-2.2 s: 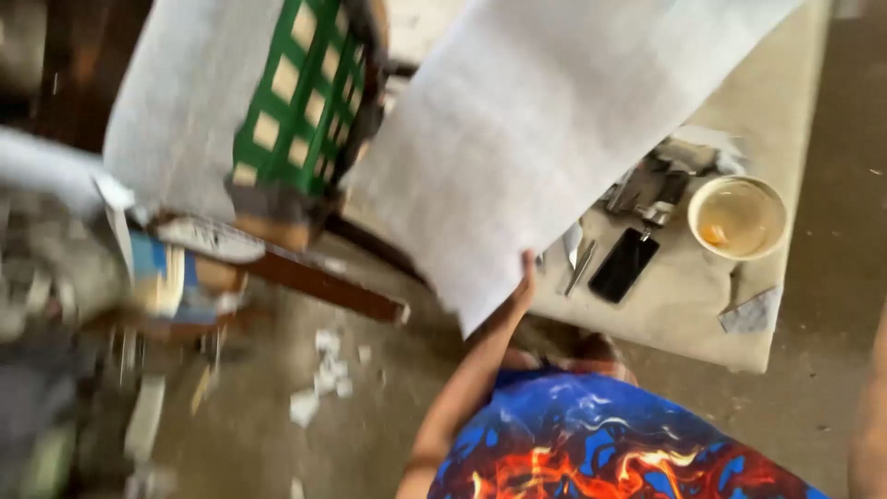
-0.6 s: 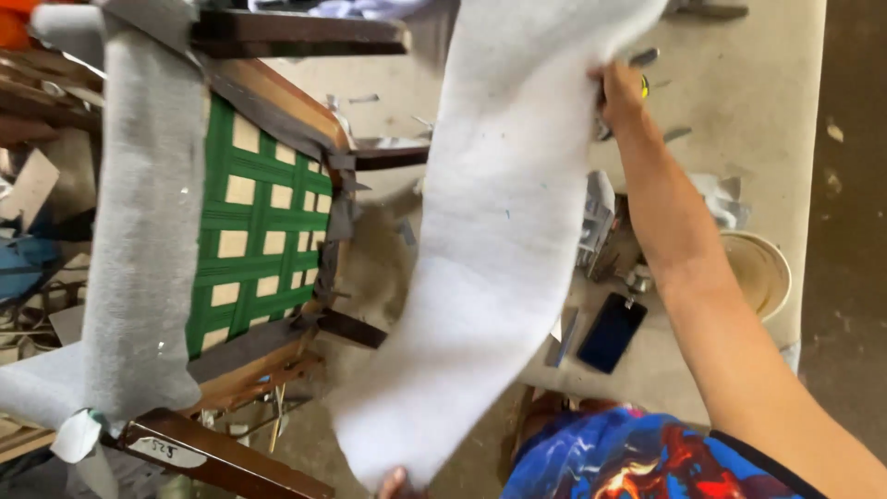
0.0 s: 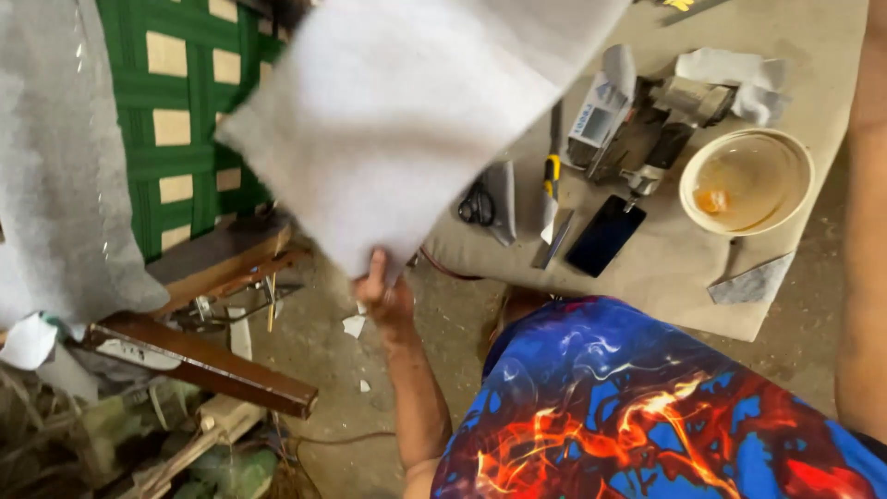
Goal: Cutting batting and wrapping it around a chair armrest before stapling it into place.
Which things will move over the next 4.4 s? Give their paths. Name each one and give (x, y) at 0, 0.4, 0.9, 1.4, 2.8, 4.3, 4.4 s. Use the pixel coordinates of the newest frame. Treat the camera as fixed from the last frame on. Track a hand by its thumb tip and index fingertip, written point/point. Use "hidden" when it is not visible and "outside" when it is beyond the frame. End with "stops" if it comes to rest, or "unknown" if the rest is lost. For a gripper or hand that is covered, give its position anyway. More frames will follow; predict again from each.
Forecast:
large white batting sheet: (437, 97) (444, 126) (490, 111) (503, 103) (511, 109) (491, 110) (492, 112)
black scissors: (477, 202) (473, 239) (466, 265) (480, 351) (401, 342) (356, 283) (357, 275)
left hand: (380, 245)/(378, 241) (430, 260)/(432, 259) (428, 265)/(430, 264) (423, 266)/(426, 263) (439, 277)/(410, 262) (434, 299)/(407, 280) (437, 299)/(410, 280)
right hand: (582, 135)/(578, 142) (492, 232)/(500, 232) (493, 245)/(503, 248) (529, 336)/(544, 342) (446, 318)/(474, 322) (397, 281)/(421, 278) (398, 273)/(420, 276)

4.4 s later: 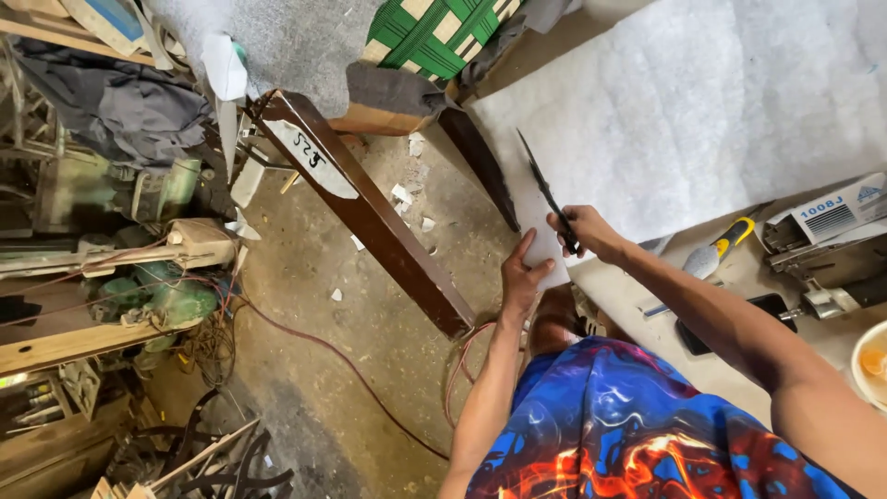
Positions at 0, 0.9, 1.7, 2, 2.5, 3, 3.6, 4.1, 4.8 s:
black scissors: (547, 194) (534, 161) (659, 287) (628, 301) (605, 223) (478, 324) (443, 298) (606, 266) (641, 195)
small white batting strip: hidden (519, 198) (513, 195) (488, 197) (340, 285) (388, 233) (419, 248) (530, 192) (562, 230)
left hand: (556, 263)/(534, 229) (552, 270)/(529, 238) (515, 286)/(509, 288) (478, 277)/(459, 267) (348, 343)/(335, 338) (352, 271)/(338, 249) (386, 255)/(389, 228) (536, 193)/(530, 176) (539, 245)/(536, 233)
right hand: (542, 216)/(556, 231) (521, 184)/(541, 198) (656, 318)/(669, 327) (635, 327)/(645, 333) (603, 240)/(607, 257) (490, 359)/(495, 331) (429, 360)/(455, 324) (570, 302)/(589, 300) (578, 253)/(596, 238)

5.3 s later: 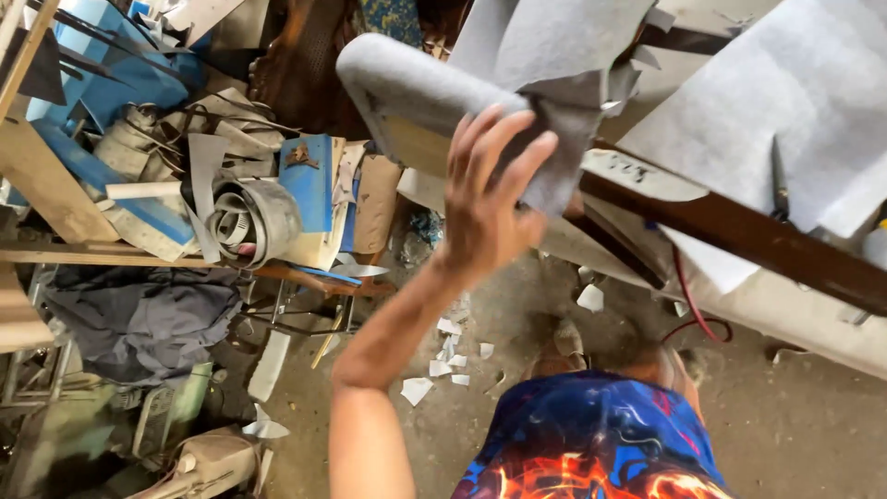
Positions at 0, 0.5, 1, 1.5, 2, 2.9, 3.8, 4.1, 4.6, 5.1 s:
black scissors: (779, 194) (779, 194) (779, 194) (761, 207) outside outside (804, 248) stops
small white batting strip: (753, 253) (855, 233) (602, 327) (724, 292) (826, 256) (843, 256) (689, 349) (707, 290) (572, 217) (583, 163)
grey upholstery fabric flap: (557, 152) (454, 82) stops
left hand: (566, 177)/(545, 137) (388, 214)/(360, 198) (623, 349)/(585, 329) (737, 306)/(702, 287) (831, 277)/(810, 239) (856, 287)/(835, 251) (673, 361)/(640, 328) (700, 299)/(643, 221) (584, 243)/(557, 207) (544, 165)/(517, 127)

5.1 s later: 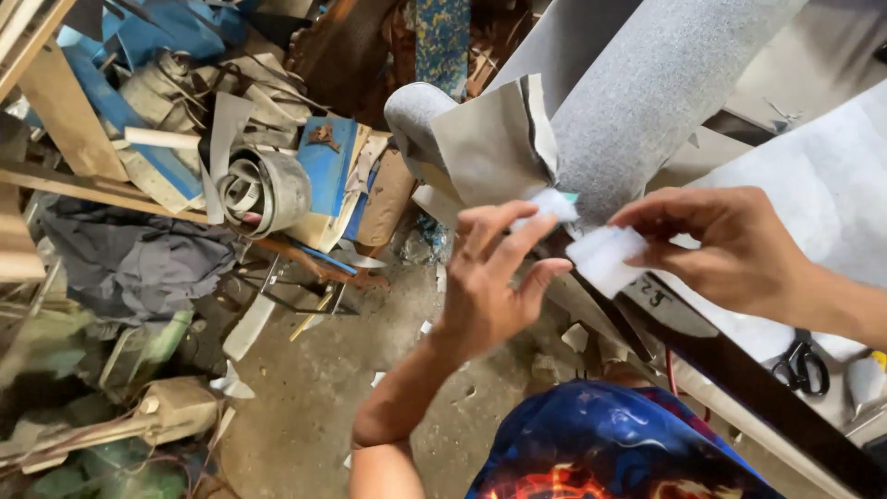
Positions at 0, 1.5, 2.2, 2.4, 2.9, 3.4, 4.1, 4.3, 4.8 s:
small white batting strip: (607, 259) (568, 227) (584, 222) (580, 219) (579, 208) (578, 203) hidden hidden hidden
grey upholstery fabric flap: (495, 143) (495, 143) (495, 143) (495, 143) (495, 143) (495, 143) (544, 237) (556, 254) (560, 262)
left hand: (568, 261)/(550, 217) (544, 203)/(545, 193) (570, 229)/(563, 213) (573, 241)/(570, 211) (576, 204)/(566, 178) (584, 181)/(578, 188) (580, 255)/(587, 244) (583, 278)/(578, 289) (628, 304)/(596, 262)
right hand: (631, 262)/(614, 229) (591, 256)/(575, 224) (605, 245)/(598, 192) (614, 244)/(597, 224) (606, 244)/(578, 213) (599, 253)/(575, 231) (642, 171)/(627, 197) (650, 223)/(623, 227) (645, 251)/(611, 234)

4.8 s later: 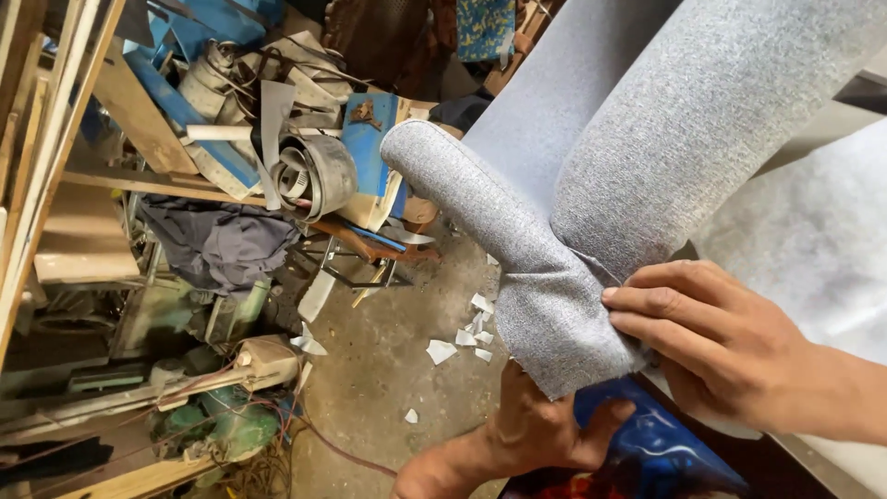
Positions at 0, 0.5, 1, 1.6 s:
grey upholstery fabric flap: (565, 326) (566, 303) (584, 335) (580, 318)
left hand: (628, 402)/(600, 339) (623, 412)/(623, 392) (470, 312)/(482, 300) (573, 257)/(547, 239)
right hand: (652, 345)/(613, 320) (594, 304)/(600, 254) (607, 312)/(604, 285) (616, 321)/(615, 300)

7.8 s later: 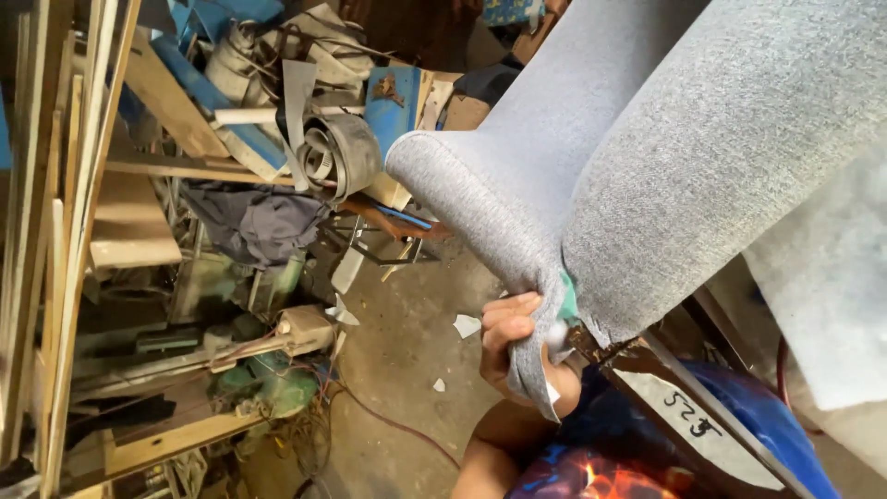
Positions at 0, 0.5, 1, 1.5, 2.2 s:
grey upholstery fabric flap: (538, 347) (542, 367) (599, 355) (537, 311) (562, 362)
left hand: (535, 347)/(529, 324) (539, 355)/(535, 320) (658, 454)/(565, 337) (589, 492)/(586, 382) (549, 324)/(556, 304)

